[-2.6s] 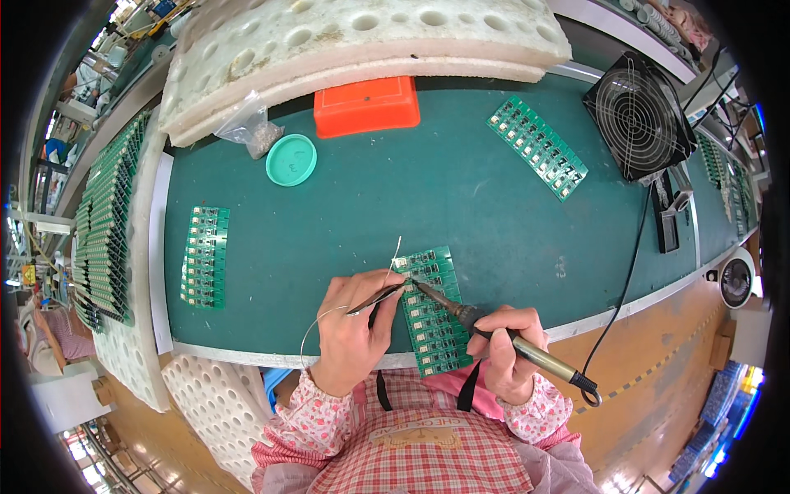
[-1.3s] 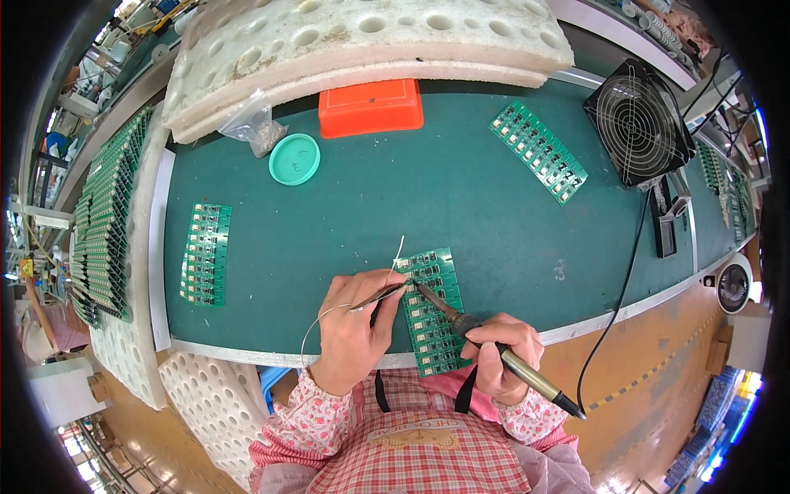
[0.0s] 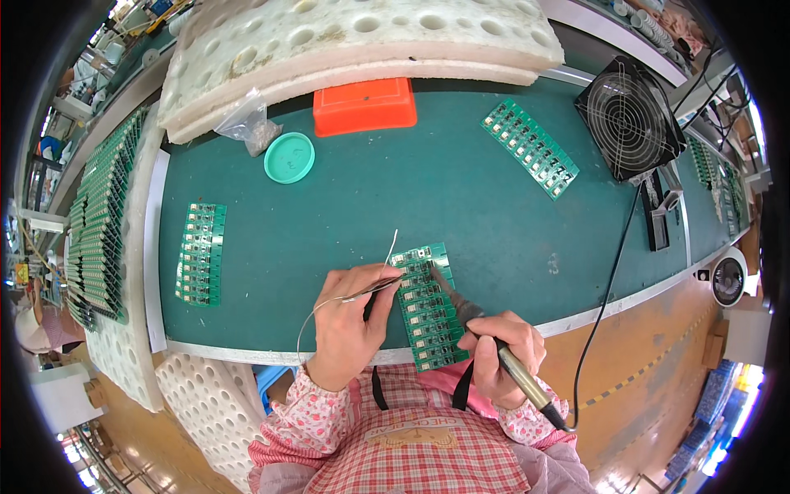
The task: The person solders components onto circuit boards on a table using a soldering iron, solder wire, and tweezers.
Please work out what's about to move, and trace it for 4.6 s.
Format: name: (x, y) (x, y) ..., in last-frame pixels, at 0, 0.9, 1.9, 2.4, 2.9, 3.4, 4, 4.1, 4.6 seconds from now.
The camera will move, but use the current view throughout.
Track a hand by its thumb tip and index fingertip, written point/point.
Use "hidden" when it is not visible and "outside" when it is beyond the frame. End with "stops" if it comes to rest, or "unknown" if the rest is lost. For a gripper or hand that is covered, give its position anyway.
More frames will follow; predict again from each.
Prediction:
soldering iron: (492, 342) (471, 293) (475, 295) (475, 295) (476, 296) (477, 298) (491, 312) (498, 310) (489, 300)
metal tweezers: (373, 288) (320, 268) (326, 271) (324, 274) (337, 279) (363, 291) stops
thin solder wire: (336, 299) (289, 285) (295, 287) (294, 289) (303, 293) (328, 303) stops
green circuit board panel: (430, 306) (430, 306) (430, 306) (430, 306) (419, 293) stops
left hand: (392, 286)/(394, 273) (335, 268)/(333, 261) (340, 267)/(342, 259) (339, 269)/(341, 259) (352, 277)/(354, 267) (378, 287)/(383, 275) stops
right hand: (467, 336)/(476, 325) (447, 304)/(459, 277) (451, 307)/(464, 281) (454, 307)/(464, 282) (455, 307)/(465, 285) (455, 308)/(467, 284) (465, 316)/(475, 299) (479, 314)/(482, 299) (477, 308)/(478, 289)

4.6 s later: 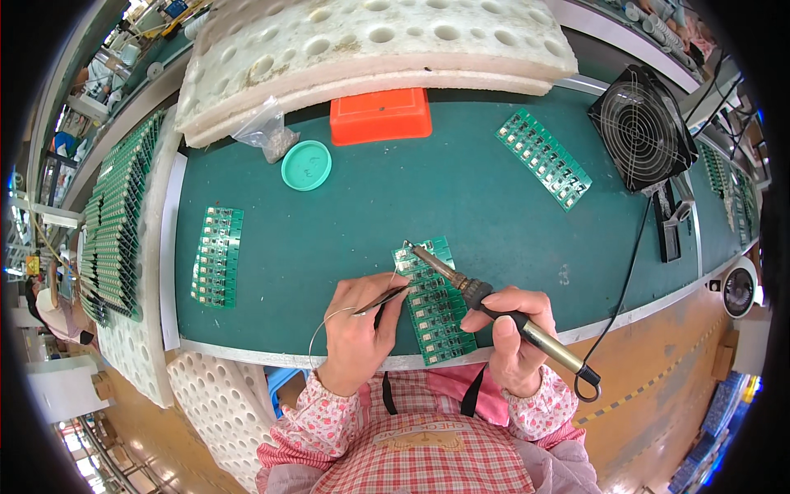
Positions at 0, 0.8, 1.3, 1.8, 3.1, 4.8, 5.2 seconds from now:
soldering iron: (500, 310) (505, 329) (494, 337) (504, 343) (484, 316) (484, 323) (484, 323)
metal tweezers: (381, 299) (382, 299) (384, 300) (384, 300) (342, 270) (379, 306) (380, 308)
thin solder wire: (344, 309) (344, 309) (345, 309) (345, 308) (311, 288) (344, 318) (345, 318)
left hand: (397, 293)/(400, 282) (396, 294)/(401, 282) (397, 294)/(403, 280) (399, 293)/(403, 280) (355, 268)/(353, 261) (397, 304)/(401, 295) (399, 305)/(403, 293)
right hand: (488, 318)/(489, 299) (484, 320)/(484, 313) (464, 327)/(469, 319) (477, 332)/(483, 325) (459, 325)/(472, 302) (468, 322)/(476, 308) (467, 324)/(474, 309)

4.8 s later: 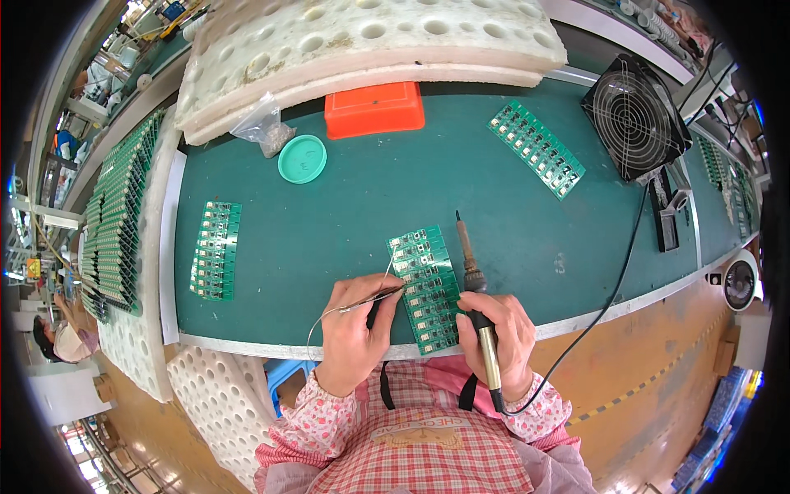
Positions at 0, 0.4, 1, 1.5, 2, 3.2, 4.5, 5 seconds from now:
soldering iron: (479, 311) (479, 311) (504, 316) (499, 316) (503, 332) (490, 345) (495, 340) (492, 338)
right hand: (464, 312)/(470, 296) (462, 314)/(469, 297) (489, 317)/(492, 305) (483, 324)/(482, 310) (482, 326)/(484, 320) (464, 335)/(470, 329) (471, 331)/(477, 325) (464, 329)/(471, 323)

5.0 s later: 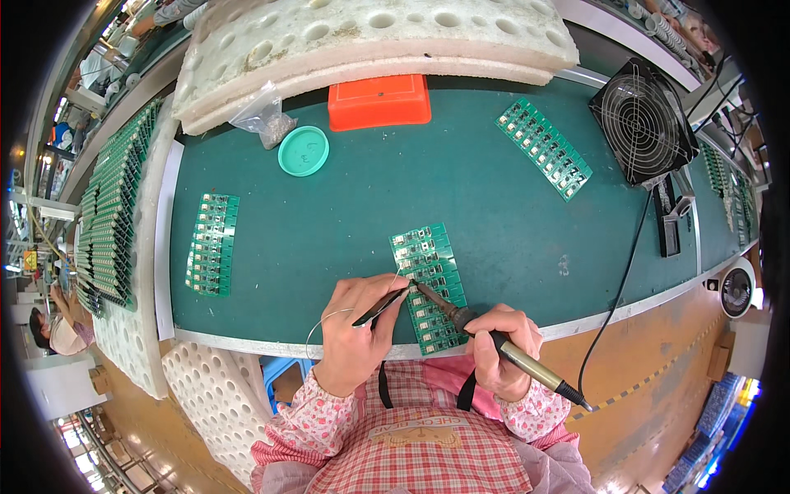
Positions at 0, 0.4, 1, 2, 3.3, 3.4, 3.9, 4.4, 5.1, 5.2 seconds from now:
metal tweezers: (381, 306) (355, 306) (356, 288) (379, 292) (392, 294) (393, 295) (390, 289) (379, 285) (375, 306) (376, 306)
thin solder wire: (343, 310) (325, 310) (328, 302) (345, 302) (349, 299) (350, 300) (346, 297) (339, 295) (343, 305) (344, 306)
left hand: (398, 298)/(402, 280) (375, 301)/(379, 285) (379, 292)/(375, 290) (392, 291)/(395, 284) (399, 294)/(404, 277) (395, 291)/(400, 284) (395, 290)/(398, 285) (388, 289)/(391, 284) (395, 297)/(398, 278) (395, 297)/(398, 279)
right hand: (466, 329)/(474, 323) (493, 332)/(491, 327) (502, 338)/(502, 328) (471, 332)/(477, 326) (464, 330)/(472, 323) (464, 331)/(474, 323) (464, 337)/(477, 332) (476, 334)/(485, 327) (473, 333)/(481, 324) (471, 332)/(479, 325)

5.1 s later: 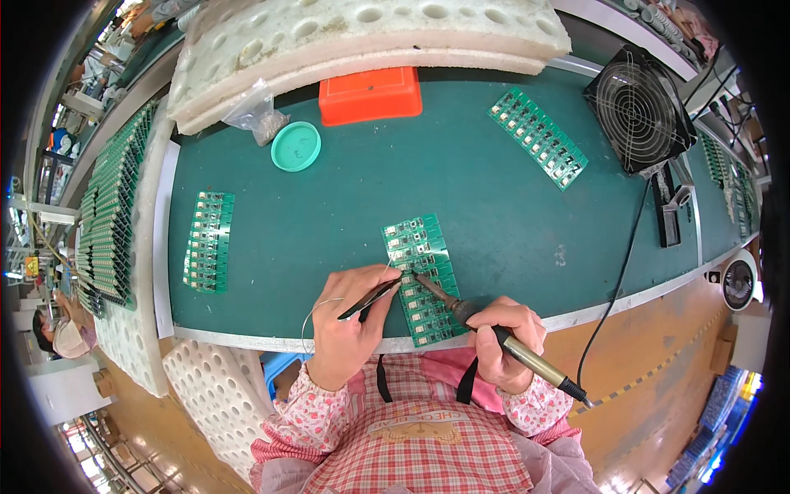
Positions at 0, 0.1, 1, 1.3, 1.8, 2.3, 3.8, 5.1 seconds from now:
soldering iron: (497, 333) (496, 334) (483, 338) (503, 336) (503, 332) (460, 286) (478, 286) (479, 293)
metal tweezers: (370, 299) (371, 299) (389, 293) (384, 293) (343, 296) (312, 271) (336, 264) (371, 287)
thin solder wire: (338, 299) (339, 299) (342, 295) (341, 294) (314, 298) (292, 282) (306, 279) (339, 296)
left hand: (390, 290)/(393, 271) (390, 291)/(393, 272) (391, 293)/(398, 268) (390, 286)/(401, 270) (370, 289)/(373, 273) (340, 265)/(337, 253) (352, 261)/(353, 252) (386, 283)/(390, 274)
right hand: (469, 325)/(476, 316) (466, 324)/(474, 317) (458, 329)/(463, 321) (473, 329)/(482, 321) (476, 324)/(485, 317) (436, 307)/(446, 263) (452, 296)/(467, 266) (453, 296)/(469, 270)

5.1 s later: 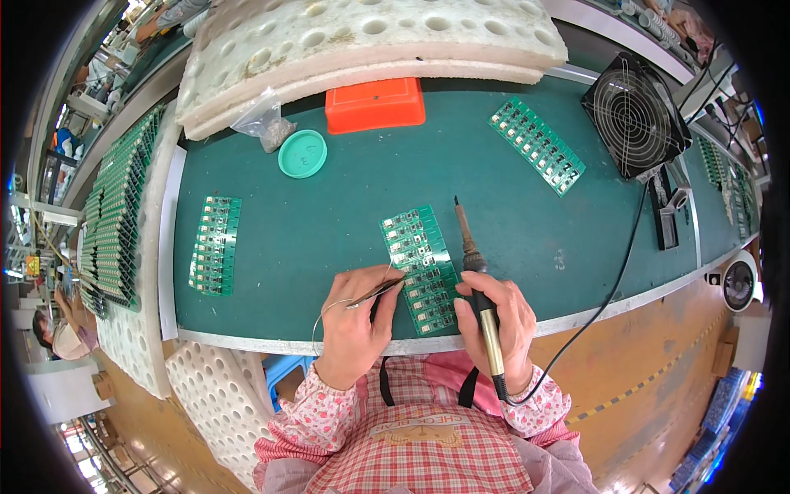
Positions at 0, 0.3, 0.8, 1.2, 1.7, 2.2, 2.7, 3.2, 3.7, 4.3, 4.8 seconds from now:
soldering iron: (480, 296) (480, 298) (488, 307) (497, 315) (495, 315) (506, 324) (494, 326) (488, 341) (492, 317) stops
metal tweezers: (375, 291) (377, 294) (378, 294) (379, 295) (379, 296) (380, 297) (381, 296) (383, 296) (364, 296) (342, 261) (343, 262)
thin solder wire: (344, 300) (345, 301) (345, 301) (347, 303) (346, 303) (346, 303) (347, 303) (348, 302) (334, 305) (314, 277) (314, 278)
right hand: (455, 300)/(471, 274) (455, 303)/(470, 275) (462, 311)/(476, 289) (484, 326)/(482, 309) (493, 330)/(483, 310) (483, 317)/(483, 310) (463, 318)/(466, 312) (461, 330)/(464, 325) (468, 313)/(475, 298) stops

